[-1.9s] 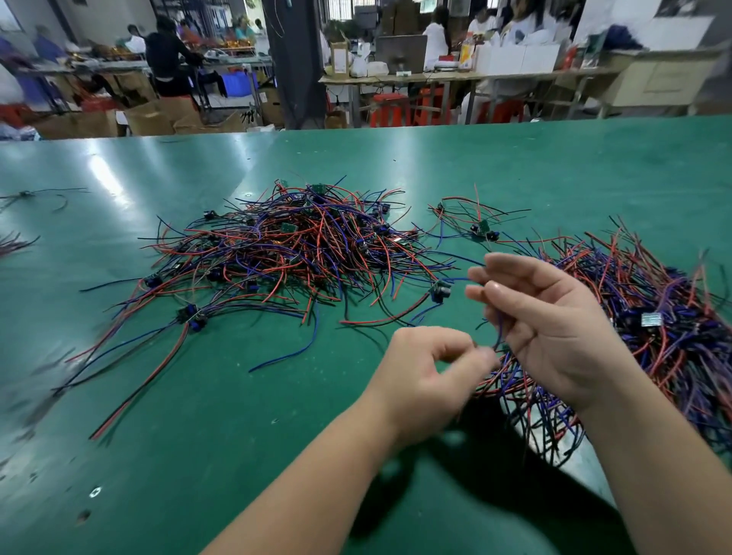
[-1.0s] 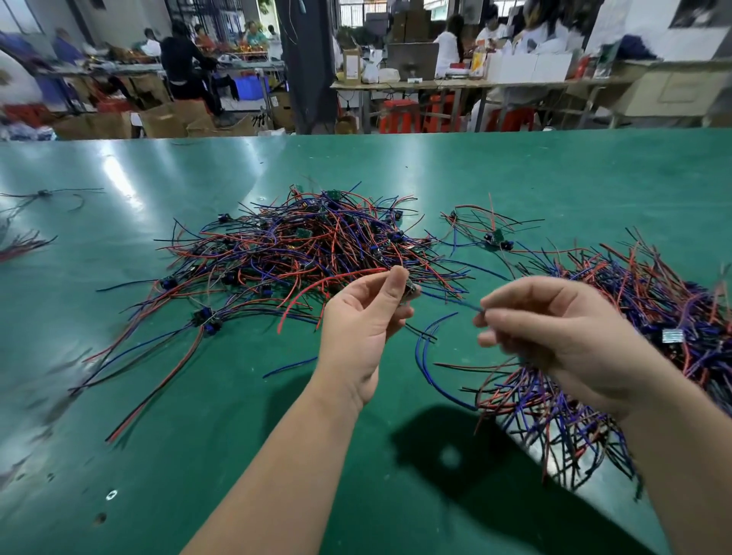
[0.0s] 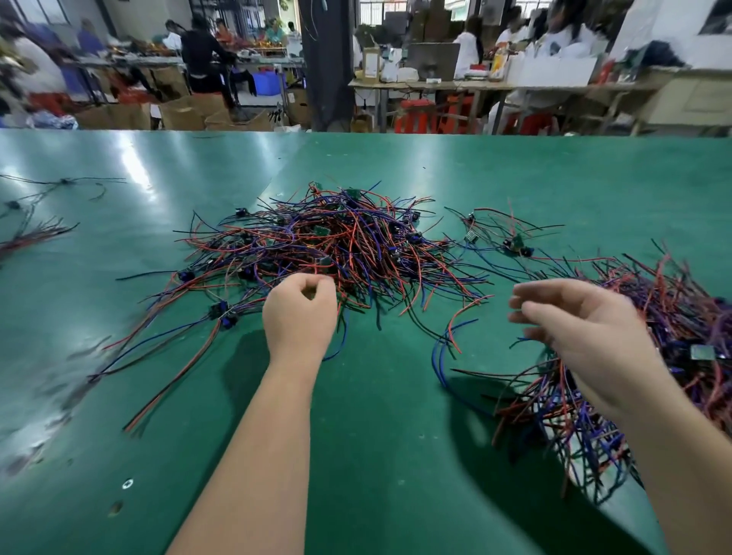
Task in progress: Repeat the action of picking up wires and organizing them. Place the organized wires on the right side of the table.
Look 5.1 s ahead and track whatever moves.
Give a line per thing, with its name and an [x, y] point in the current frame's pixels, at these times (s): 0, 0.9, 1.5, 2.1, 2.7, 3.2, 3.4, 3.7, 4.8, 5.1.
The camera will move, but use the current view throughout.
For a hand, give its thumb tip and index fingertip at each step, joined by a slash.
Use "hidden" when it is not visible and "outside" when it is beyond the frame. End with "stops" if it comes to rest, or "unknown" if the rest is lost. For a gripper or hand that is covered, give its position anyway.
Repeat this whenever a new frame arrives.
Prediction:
wired circuit module with yellow part: [311, 292] [469, 278] [423, 268] [491, 323] [549, 182] [449, 252] stops
small green circuit module with wires: hidden hidden hidden hidden hidden [324, 273] [304, 227] [384, 222] [534, 224] [500, 246]
green module with red, black and blue wires: [217, 309] [217, 309] [217, 309] [217, 309] [217, 309] [217, 309] [217, 309] [217, 309] [217, 309] [239, 304]
left hand: [320, 277]/[333, 284] [467, 290]/[488, 300] [427, 262]/[433, 269] [509, 340]/[501, 325] [341, 289]/[348, 281] [326, 291]/[322, 279] [330, 273]/[305, 237] [380, 283]/[390, 238] [359, 300]/[357, 286] [323, 311]/[286, 306]
right hand: [522, 310]/[512, 295] [521, 345]/[529, 325] [515, 326]/[479, 341] [542, 316]/[523, 297] [576, 111]/[572, 99] [532, 281]/[523, 259] [533, 300]/[522, 288] [487, 323]/[460, 300] [533, 227]/[545, 208] [506, 227]/[526, 196]

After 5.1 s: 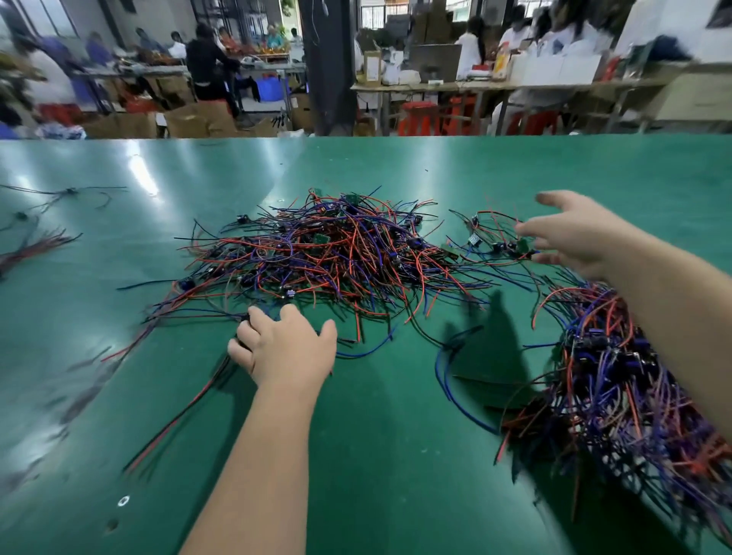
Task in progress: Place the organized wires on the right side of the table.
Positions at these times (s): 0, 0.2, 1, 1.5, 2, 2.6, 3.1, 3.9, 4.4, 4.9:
green module with red, black and blue wires: [239, 315] [253, 310] [467, 257] [525, 302] [519, 348] [567, 445] [498, 314] [524, 375] [477, 331] [672, 295]
left hand: [324, 319]/[287, 314] [286, 321]/[268, 286] [418, 300]/[411, 259] [460, 330]/[457, 288] [513, 367]/[508, 350] [547, 450]/[549, 432] [483, 316]/[463, 291] [527, 387]/[518, 380] [493, 335]/[476, 334] [331, 315]/[334, 289]
right hand: [509, 231]/[530, 197] [497, 263]/[498, 236] [497, 325]/[470, 300] [546, 302]/[533, 289] [501, 330]/[505, 328] [597, 277]/[622, 300] [494, 352]/[491, 347] [527, 313]/[535, 321] [569, 289]/[585, 267] [659, 302]/[655, 284]

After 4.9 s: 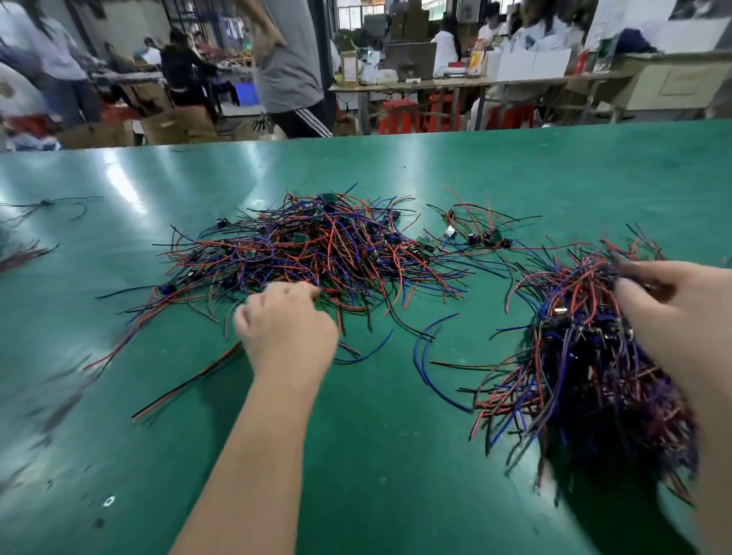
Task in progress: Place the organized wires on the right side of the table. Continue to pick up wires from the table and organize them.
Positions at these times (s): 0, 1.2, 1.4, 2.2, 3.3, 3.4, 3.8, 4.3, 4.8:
blue module with red, black and blue wires: [254, 332] [431, 321] [461, 347] [481, 402] [478, 364] [490, 385] [453, 336] [424, 370] [429, 343]
left hand: [309, 310]/[312, 285] [434, 303]/[426, 306] [473, 335]/[470, 333] [501, 415]/[508, 411] [490, 378]/[478, 366] [498, 400]/[483, 384] [456, 318]/[449, 332] [396, 296]/[407, 302] [430, 346]/[429, 330]
right hand: [613, 280]/[610, 264] [483, 309]/[462, 294] [469, 325]/[453, 311] [583, 271]/[589, 265] [519, 290]/[517, 301] [579, 263]/[573, 273] [453, 362]/[443, 311] [460, 334]/[454, 309] [444, 353]/[418, 333]

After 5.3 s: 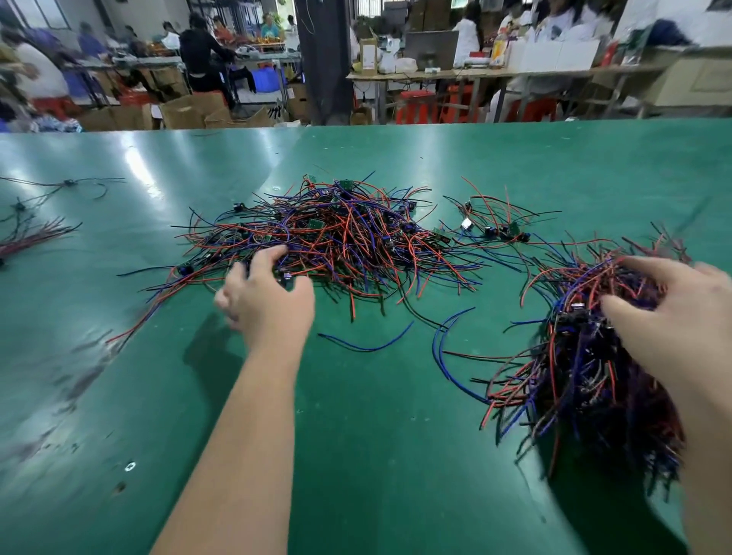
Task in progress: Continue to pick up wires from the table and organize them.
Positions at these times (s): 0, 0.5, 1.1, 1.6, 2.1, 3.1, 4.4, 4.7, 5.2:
dark module with red, black and blue wires: [286, 278] [293, 274] [340, 252] [440, 323] [440, 276] [477, 318] [468, 260] [512, 298] [510, 350]
left hand: [295, 276]/[284, 252] [289, 277]/[289, 271] [332, 234]/[334, 231] [482, 411]/[485, 408] [421, 267]/[449, 275] [489, 331]/[484, 340] [443, 263]/[466, 269] [510, 329]/[493, 316] [509, 371]/[501, 374]
right hand: [603, 297]/[627, 257] [569, 291]/[566, 261] [517, 306]/[502, 288] [467, 344]/[451, 309] [454, 342]/[452, 319] [482, 310]/[479, 310] [485, 326]/[467, 278] [511, 286]/[497, 276] [495, 315]/[492, 320]

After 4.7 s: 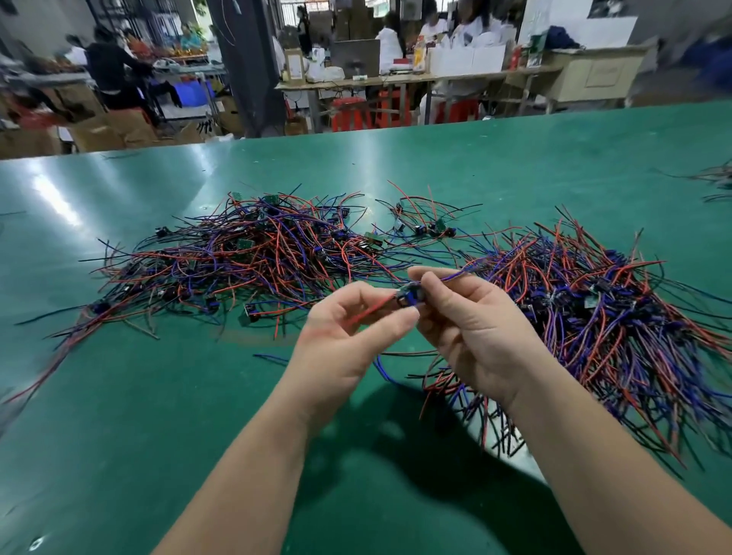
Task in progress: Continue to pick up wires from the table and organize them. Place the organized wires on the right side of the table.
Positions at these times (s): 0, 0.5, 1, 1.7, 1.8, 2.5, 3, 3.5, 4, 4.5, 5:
dark module with red, black and blue wires: [411, 295] [416, 345] [409, 359] [512, 293] [527, 304] hidden hidden hidden hidden hidden hidden
green module with red, black and blue wires: [252, 312] [252, 312] [252, 312] [252, 312] [252, 312] [268, 317] [293, 331] [286, 311] [260, 254] [407, 254] [401, 264]
left hand: [425, 323]/[408, 313] [429, 363]/[424, 367] [425, 373]/[416, 375] [358, 287]/[379, 319] [351, 289]/[371, 317] [312, 327]/[305, 306] [300, 323]/[306, 320] [294, 293]/[299, 299] [264, 253]/[260, 252] [312, 255]/[344, 257] [365, 279]/[372, 276]
right hand: [423, 282]/[409, 274] [413, 312]/[413, 316] [508, 236]/[504, 239] [503, 299]/[501, 275] [515, 315]/[519, 289] [411, 350]/[410, 340] [440, 291]/[481, 343] [366, 389]/[368, 358] [380, 326]/[363, 283] [402, 278]/[385, 270] [410, 274]/[375, 284]

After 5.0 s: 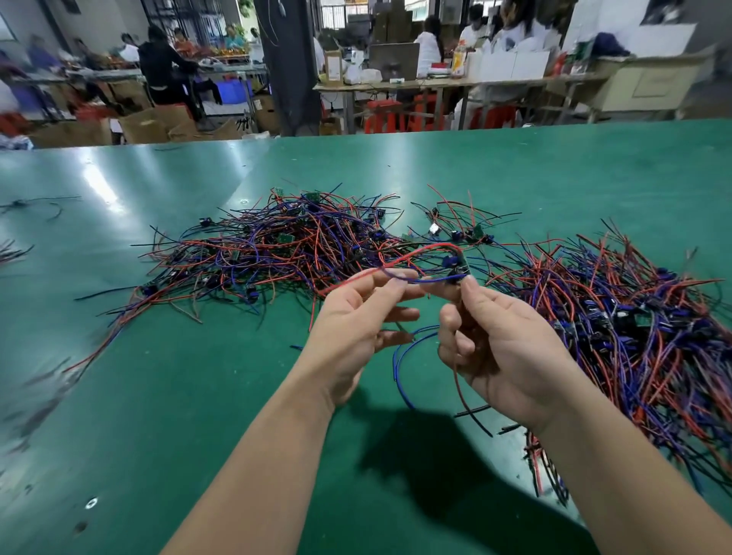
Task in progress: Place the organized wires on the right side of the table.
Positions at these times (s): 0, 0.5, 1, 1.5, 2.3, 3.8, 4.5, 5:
green module with red, black and blue wires: [454, 268] [431, 325] [396, 307] [450, 338] [459, 370] [449, 380] [567, 285] hidden
left hand: [410, 280]/[417, 278] [426, 303]/[425, 294] [406, 283]/[413, 303] [444, 333]/[455, 330] [462, 376]/[472, 354] [461, 380]/[450, 380] [374, 300]/[379, 308] [377, 283]/[369, 264]
right hand: [458, 279]/[422, 286] [416, 315]/[390, 339] [426, 306]/[422, 298] [446, 319]/[447, 322] [583, 251]/[561, 263] [564, 246]/[564, 239] [554, 284]/[562, 282] [477, 311]/[471, 299]

